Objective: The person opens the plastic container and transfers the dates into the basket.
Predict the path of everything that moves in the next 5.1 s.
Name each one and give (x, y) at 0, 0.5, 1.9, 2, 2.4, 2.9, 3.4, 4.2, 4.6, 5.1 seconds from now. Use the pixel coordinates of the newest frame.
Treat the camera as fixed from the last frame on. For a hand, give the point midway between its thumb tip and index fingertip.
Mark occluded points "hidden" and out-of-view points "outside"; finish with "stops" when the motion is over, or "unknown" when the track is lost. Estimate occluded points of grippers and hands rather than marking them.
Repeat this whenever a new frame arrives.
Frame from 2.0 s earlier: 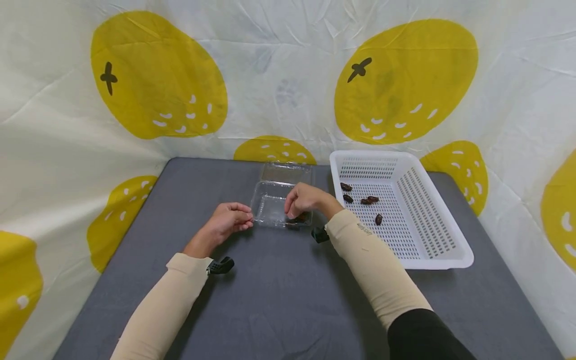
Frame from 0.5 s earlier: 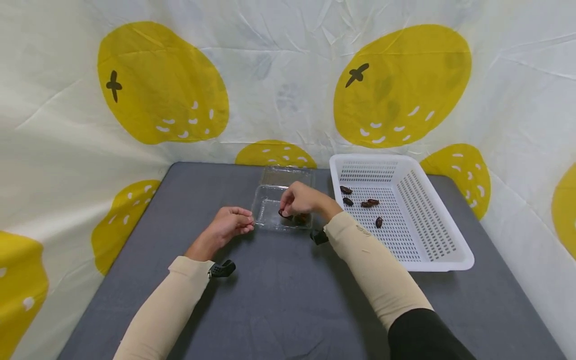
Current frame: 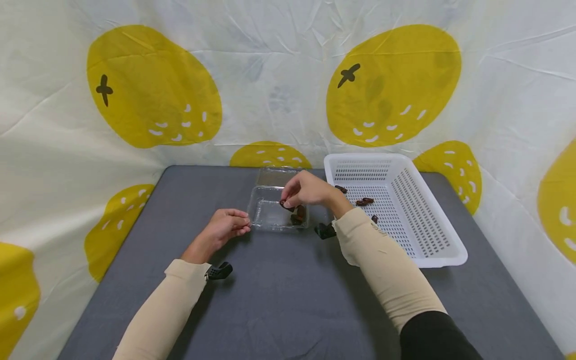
dark brown date: (287, 206) (305, 199) (360, 203) (362, 204) (364, 206) (365, 207) (364, 207) (357, 215) stops
right hand: (289, 205) (307, 197) (363, 202) (365, 203) (368, 205) (369, 204) (367, 205) (358, 189) (324, 188) (292, 202)

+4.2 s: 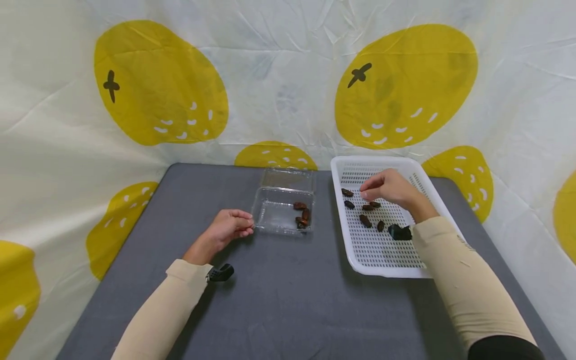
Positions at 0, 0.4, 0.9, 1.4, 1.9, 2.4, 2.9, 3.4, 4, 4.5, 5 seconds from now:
reddish brown date: (301, 221) (301, 221) (301, 221) (301, 221) (301, 221) (301, 222) (297, 220) (294, 213) (295, 205) (306, 198) (322, 194)
right hand: (366, 194) (332, 192) (298, 205) (298, 212) (300, 216) (302, 219) (298, 214) (296, 210) (296, 202) (310, 194) (326, 188)

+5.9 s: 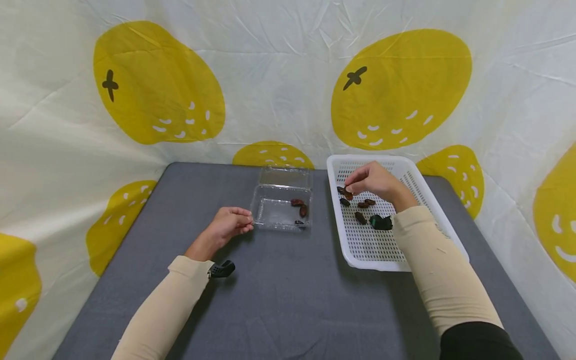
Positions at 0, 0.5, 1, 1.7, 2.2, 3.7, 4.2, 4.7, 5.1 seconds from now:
reddish brown date: (347, 195) (354, 205) (352, 214) (348, 229) stops
right hand: (353, 188) (358, 199) (356, 208) (348, 195) (329, 186) (299, 196) (297, 200) (298, 201) (296, 191)

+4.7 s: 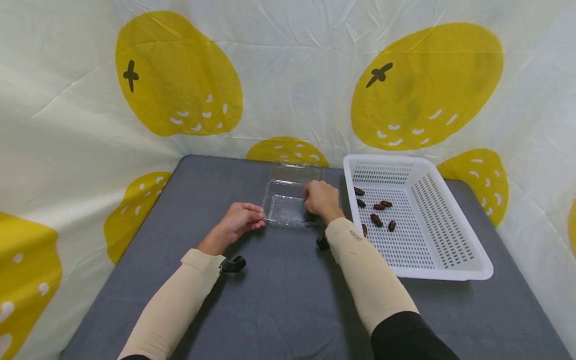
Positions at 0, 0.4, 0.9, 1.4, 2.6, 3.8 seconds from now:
dark brown date: (307, 195) (306, 192) (313, 185) (333, 182) (385, 217) (386, 236)
right hand: (313, 199) (312, 189) (317, 180) (338, 176) (390, 214) (382, 212)

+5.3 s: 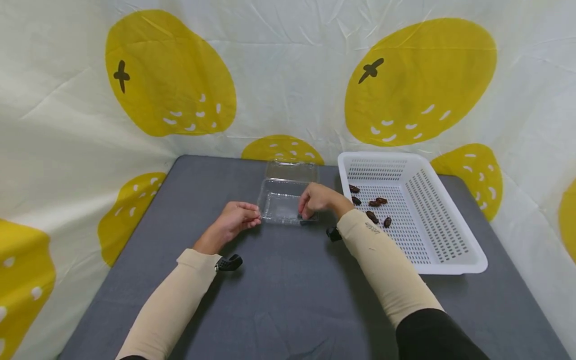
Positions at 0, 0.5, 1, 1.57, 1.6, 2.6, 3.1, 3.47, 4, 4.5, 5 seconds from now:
blackish date: (306, 221) (306, 221) (307, 216) (314, 202) (314, 202) (351, 195) (382, 205) (403, 210) (408, 214) (400, 221) (400, 221)
right hand: (308, 214) (310, 220) (308, 213) (318, 199) (318, 198) (354, 191) (385, 202) (403, 207) (411, 210) (414, 212) (382, 193)

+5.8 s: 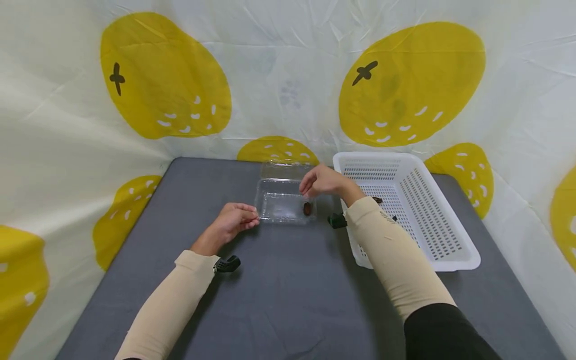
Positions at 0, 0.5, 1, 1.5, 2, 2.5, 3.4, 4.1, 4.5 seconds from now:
reddish brown date: (308, 209) (308, 209) (307, 211) (303, 203) (299, 194) (307, 185) (367, 198) (397, 218) (401, 221)
right hand: (308, 194) (308, 202) (308, 209) (307, 208) (301, 193) (310, 182) (371, 196) (401, 217) (407, 220)

